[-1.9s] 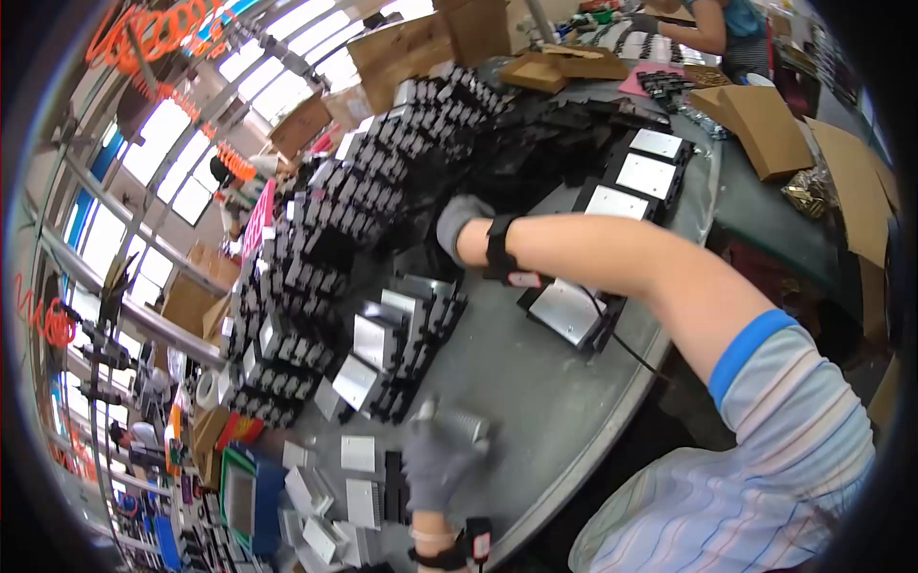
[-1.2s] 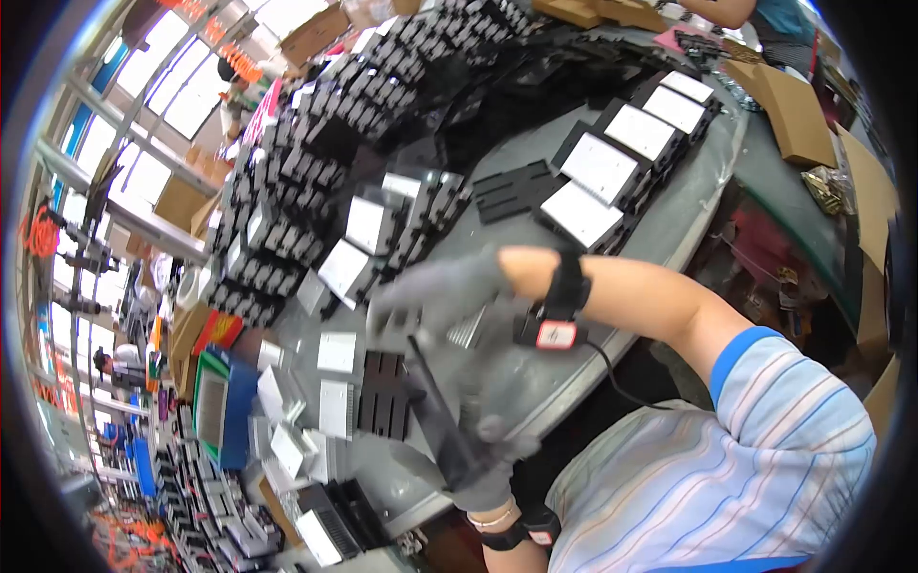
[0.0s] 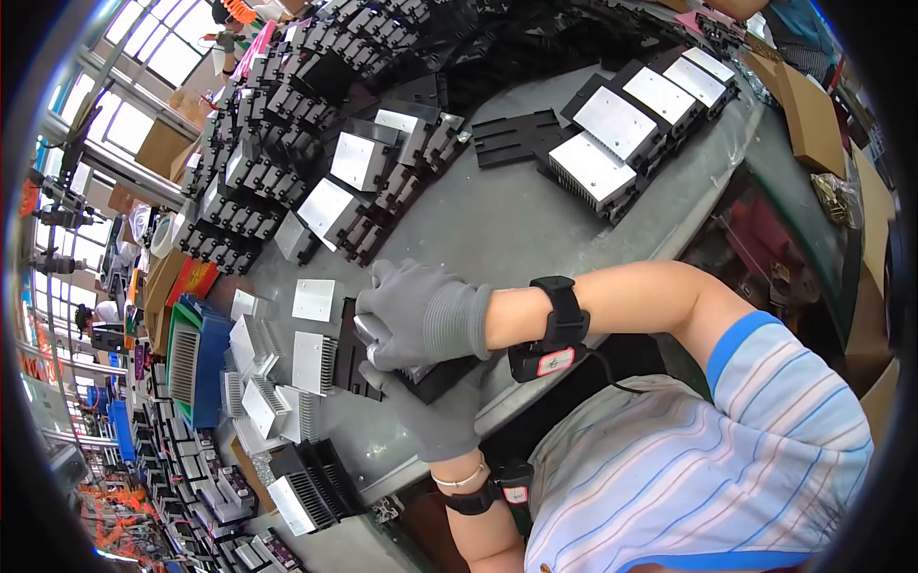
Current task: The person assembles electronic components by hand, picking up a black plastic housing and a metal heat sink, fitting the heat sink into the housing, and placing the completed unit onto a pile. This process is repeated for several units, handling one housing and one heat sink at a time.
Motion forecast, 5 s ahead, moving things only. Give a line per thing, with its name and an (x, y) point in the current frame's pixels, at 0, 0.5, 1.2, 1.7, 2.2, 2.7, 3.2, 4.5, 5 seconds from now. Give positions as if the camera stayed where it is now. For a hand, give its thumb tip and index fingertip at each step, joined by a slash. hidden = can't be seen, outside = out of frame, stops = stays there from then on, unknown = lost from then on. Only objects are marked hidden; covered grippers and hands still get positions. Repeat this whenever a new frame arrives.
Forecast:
black plastic housing plate: (438, 375) (419, 385) (253, 257) hidden hidden hidden hidden hidden hidden
finned silver heat sink: (394, 348) (386, 354) (252, 268) hidden hidden hidden hidden hidden hidden
black plastic housing plate: (515, 139) (515, 139) (515, 139) (527, 133) (527, 138) (483, 227) (417, 363) (368, 417) (401, 399)
finned silver heat sink: (313, 362) (313, 362) (313, 362) (313, 362) (313, 362) (313, 362) (313, 362) (330, 378) (360, 382)
left hand: (367, 367)/(411, 319) (365, 367)/(396, 329) (233, 261)/(244, 261) (245, 228)/(247, 230) (395, 312)/(391, 290) (461, 292)/(456, 269) (361, 407)/(409, 337) (323, 429)/(341, 378) (347, 383)/(346, 362)
right hand: (383, 350)/(379, 306) (379, 364)/(391, 326) (395, 308)/(381, 294) (467, 152)/(467, 127) (481, 149)/(484, 146) (498, 38)/(500, 37) (400, 300)/(400, 302) (360, 360)/(289, 366) (351, 393)/(373, 354)

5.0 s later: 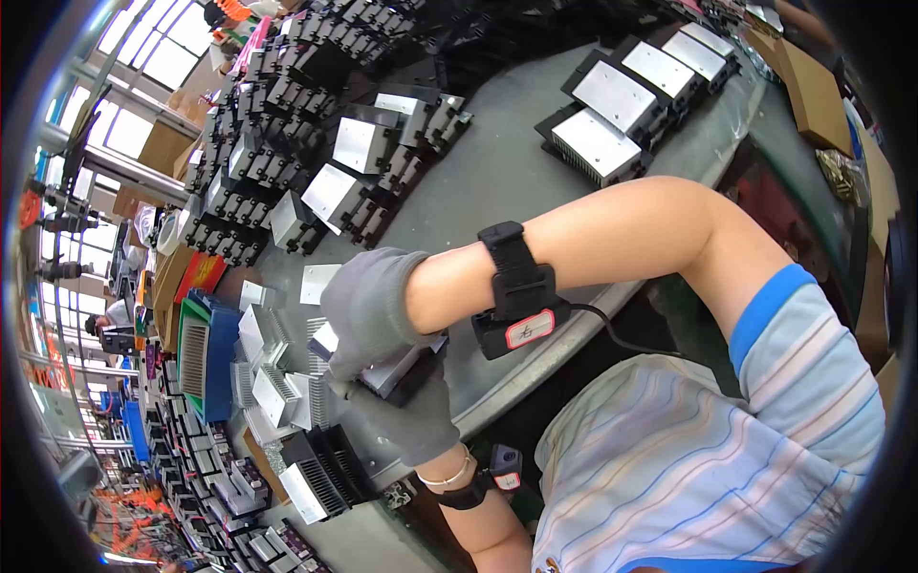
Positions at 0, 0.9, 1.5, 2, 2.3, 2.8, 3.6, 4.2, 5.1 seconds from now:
black plastic housing plate: (409, 378) (395, 413) (261, 213) hidden hidden hidden hidden hidden hidden
finned silver heat sink: (366, 361) (350, 378) (254, 227) hidden hidden hidden hidden hidden hidden
black plastic housing plate: (367, 329) (367, 329) (367, 329) (383, 328) (344, 293) (324, 425) (395, 363) (427, 353) (426, 359)
finned silver heat sink: (317, 284) (317, 284) (317, 284) (317, 284) (317, 284) (317, 284) (364, 321) (401, 335) (383, 318)
left hand: (354, 364)/(353, 344) (355, 394)/(347, 359) (235, 223)/(249, 229) (246, 229)/(253, 230) (259, 349)/(274, 324) (336, 443)/(296, 415) (362, 354)/(362, 328) (480, 326)/(396, 294) (465, 335)/(400, 299)
right hand: (357, 372)/(379, 333) (363, 401)/(374, 359) (406, 289)/(392, 280) (401, 307)/(372, 290) (376, 306)/(384, 297) (323, 359)/(335, 344) (413, 331)/(345, 351) (436, 334)/(381, 367) (436, 346)/(393, 356)

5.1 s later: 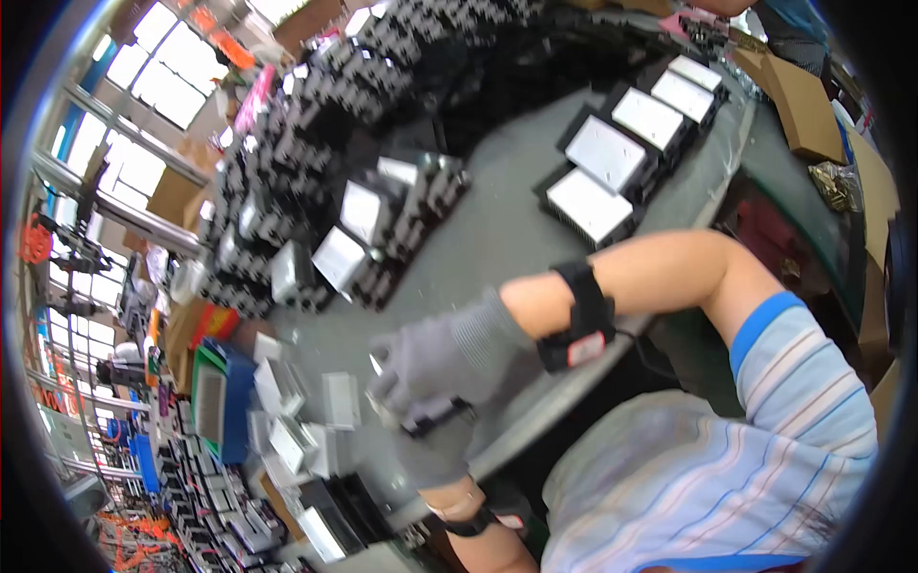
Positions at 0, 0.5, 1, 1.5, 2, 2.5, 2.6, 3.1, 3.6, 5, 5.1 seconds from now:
black plastic housing plate: (435, 418) (437, 415) (401, 332) (442, 384) (434, 383) (440, 397) (441, 396) (426, 361) (272, 267) (288, 260) (288, 260)
finned silver heat sink: (394, 384) (398, 377) (410, 377) (500, 420) (488, 389) (496, 399) (496, 398) (460, 372) (258, 269) (272, 266) (272, 266)
black plastic housing plate: hidden hidden hidden hidden hidden hidden hidden hidden hidden (425, 235) (423, 283)
black plastic housing plate: hidden hidden hidden hidden hidden hidden hidden hidden hidden (523, 184) (508, 226)
left hand: (470, 394)/(410, 365) (475, 399)/(428, 364) (409, 413)/(426, 367) (502, 455)/(472, 396) (531, 432)/(489, 379) (452, 424)/(472, 385) (461, 428)/(473, 383) (514, 411)/(470, 368) (243, 271)/(248, 275) (415, 331)/(407, 299) (411, 354)/(398, 326)
right hand: (444, 410)/(405, 419) (461, 429)/(427, 427) (490, 443)/(441, 457) (506, 417)/(433, 303) (506, 416)/(479, 318) (505, 430)/(479, 348) (503, 429)/(478, 349) (453, 402)/(443, 322) (468, 170)/(440, 137) (489, 180)/(474, 188) (487, 222)/(471, 221)

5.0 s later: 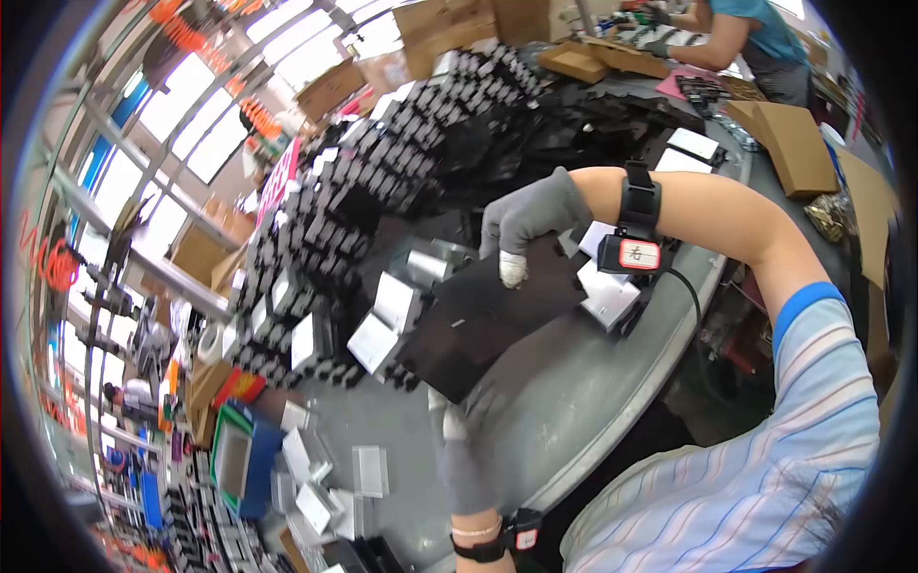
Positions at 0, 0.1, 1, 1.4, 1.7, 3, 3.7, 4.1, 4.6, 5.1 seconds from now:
black plastic housing plate: (459, 332) (456, 371) (426, 514) (405, 537) (402, 537) (453, 508) (452, 509) (386, 437) (379, 399) (379, 399)
finned silver heat sink: (370, 470) (370, 470) (369, 457) (415, 461) (421, 457) (425, 501) (427, 502) (373, 444) (368, 404) (368, 404)
black plastic housing plate: (542, 284) (530, 320) (479, 370) (479, 370) (479, 370) (479, 370) (479, 370) (479, 370) (419, 451) (399, 552)
finned silver heat sink: (317, 509) (317, 509) (317, 509) (317, 509) (317, 509) (317, 509) (317, 509) (317, 509) (317, 509) (304, 526)
left hand: (450, 413)/(440, 384) (445, 432)/(432, 407) (426, 531)/(387, 518) (388, 565)/(385, 525) (373, 564)/(382, 519) (432, 503)/(412, 480) (464, 490)/(408, 488) (371, 444)/(365, 433) (376, 475)/(377, 447) (366, 566)/(378, 528)
right hand: (514, 286)/(501, 289) (512, 320)/(498, 317) (384, 478)/(354, 459) (429, 461)/(405, 430) (384, 460)/(368, 422) (402, 502)/(414, 482) (403, 508)/(407, 485) (464, 443)/(413, 406) (399, 445)/(399, 437) (325, 513)/(314, 512)

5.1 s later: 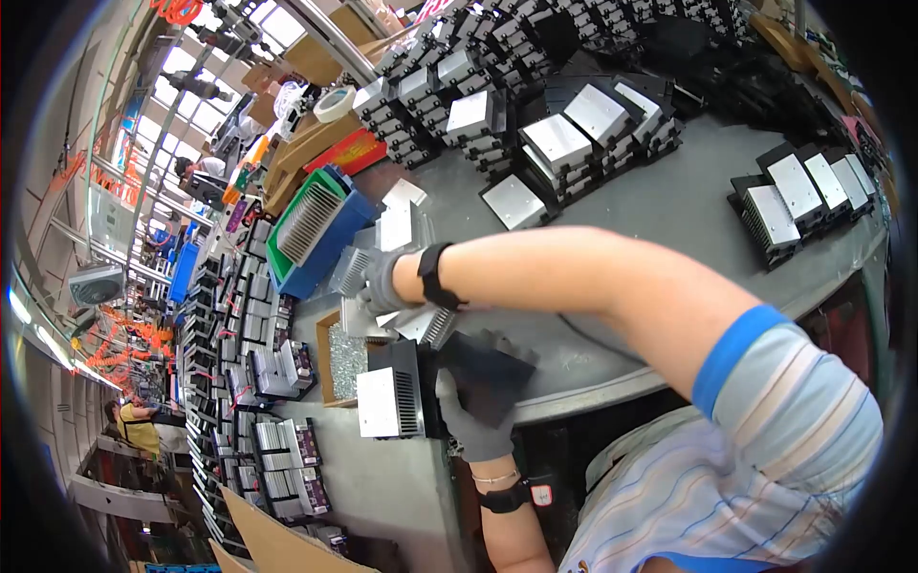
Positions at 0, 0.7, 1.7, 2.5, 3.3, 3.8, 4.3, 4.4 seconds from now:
black plastic housing plate: (485, 375) (546, 378) (543, 268) (533, 208) (529, 193) stops
finned silver heat sink: (361, 315) (510, 352) (521, 303) (506, 202) (508, 190) stops
black plastic housing plate: hidden hidden hidden hidden (716, 108) (539, 299) (515, 376) (506, 387)
left hand: (433, 381)/(465, 339) (511, 355)/(498, 326) (543, 333)/(490, 298) (500, 187)/(482, 190) (612, 249)/(578, 220) (539, 296)/(550, 276) (495, 387)/(506, 344) (453, 395)/(503, 351)
right hand: (396, 307)/(382, 303) (535, 342)/(492, 359) (550, 339)/(514, 332) (687, 92)/(654, 59) (746, 90)/(726, 77) (548, 278)/(536, 244) (458, 255)/(441, 245) (501, 292)/(496, 301)

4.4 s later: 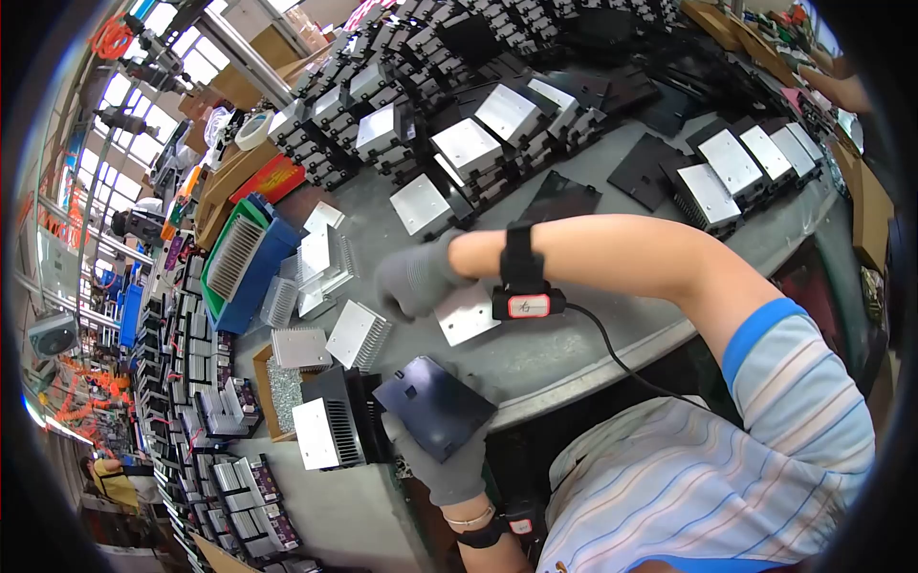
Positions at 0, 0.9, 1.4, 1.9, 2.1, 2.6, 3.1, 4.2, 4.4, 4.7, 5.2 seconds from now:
black plastic housing plate: (435, 407) (485, 371) (492, 358) (482, 368) (434, 299) (437, 183) stops
finned silver heat sink: (468, 312) (448, 359) (449, 350) (451, 356) (411, 286) (413, 184) stops
black plastic housing plate: (559, 201) (559, 201) (559, 201) (559, 201) (559, 201) (545, 233) (505, 191) (471, 353) (458, 379) (445, 379) (479, 356)
finned silver heat sink: (357, 335) (357, 335) (357, 335) (357, 335) (357, 335) (357, 335) (357, 335) (357, 335) (348, 345) (374, 338) (468, 273)
left hand: (382, 420)/(428, 369) (499, 355)/(421, 329) (433, 336)/(442, 314) (502, 340)/(440, 308) (401, 285)/(375, 273) (409, 223)/(375, 223) (413, 223)/(377, 215) (431, 378)/(454, 340) (424, 416)/(454, 372) (410, 419)/(440, 371) (460, 392)/(476, 362)
right hand: (418, 310)/(416, 319) (423, 344)/(437, 327) (418, 332)/(442, 314) (416, 337)/(435, 313) (386, 269)/(402, 245) (482, 222)/(489, 191) (533, 200)/(509, 186) (440, 304)/(417, 292) (361, 336)/(339, 321) (393, 332)/(380, 317) (485, 286)/(445, 244)

